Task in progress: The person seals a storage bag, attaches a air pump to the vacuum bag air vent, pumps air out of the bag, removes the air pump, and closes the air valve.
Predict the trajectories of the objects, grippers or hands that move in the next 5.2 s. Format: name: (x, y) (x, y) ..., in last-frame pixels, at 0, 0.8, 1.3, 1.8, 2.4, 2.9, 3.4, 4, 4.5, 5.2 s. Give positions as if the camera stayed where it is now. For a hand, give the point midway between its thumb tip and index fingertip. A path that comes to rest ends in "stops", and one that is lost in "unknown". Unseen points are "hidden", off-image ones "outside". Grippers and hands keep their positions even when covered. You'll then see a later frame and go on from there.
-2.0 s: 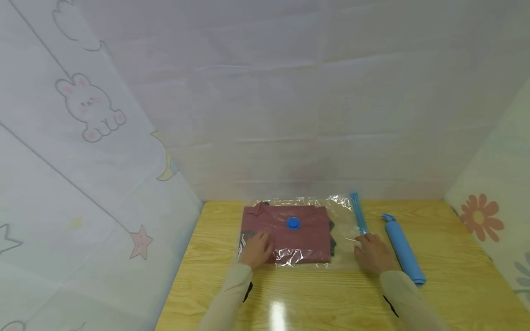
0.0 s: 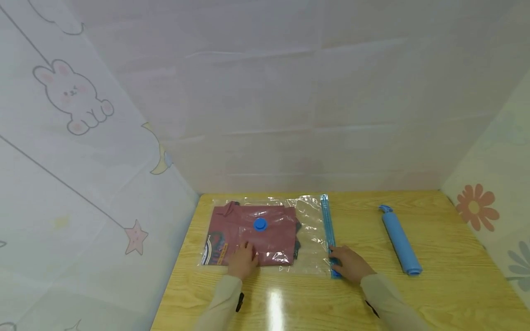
left hand: (261, 254) (329, 273) (331, 266) (332, 267) (331, 267) (330, 264) (330, 263) (330, 262) (331, 263) (334, 265)
right hand: (337, 265) (342, 270) (337, 265) (338, 266) (338, 264) (336, 262) (337, 261) (336, 259) (340, 257) (341, 255)

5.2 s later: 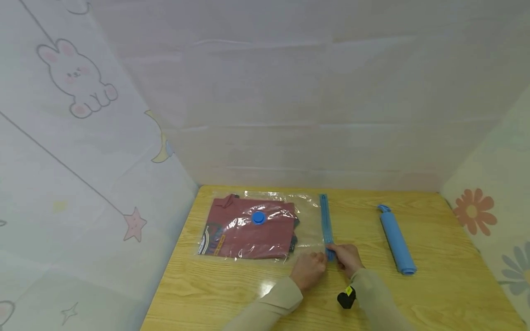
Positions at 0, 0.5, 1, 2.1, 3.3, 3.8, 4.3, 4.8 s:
left hand: (329, 261) (330, 263) (329, 264) (327, 268) (327, 272) (328, 273) (330, 273) (329, 279)
right hand: (337, 252) (337, 249) (337, 243) (335, 230) (333, 214) (330, 208) (329, 203) (328, 199)

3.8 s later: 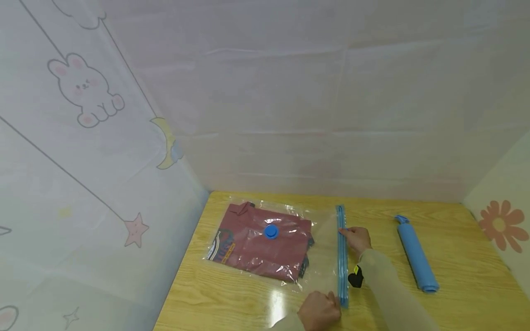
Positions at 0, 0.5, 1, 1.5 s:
right hand: (349, 232) (349, 226) (348, 221) (348, 212)

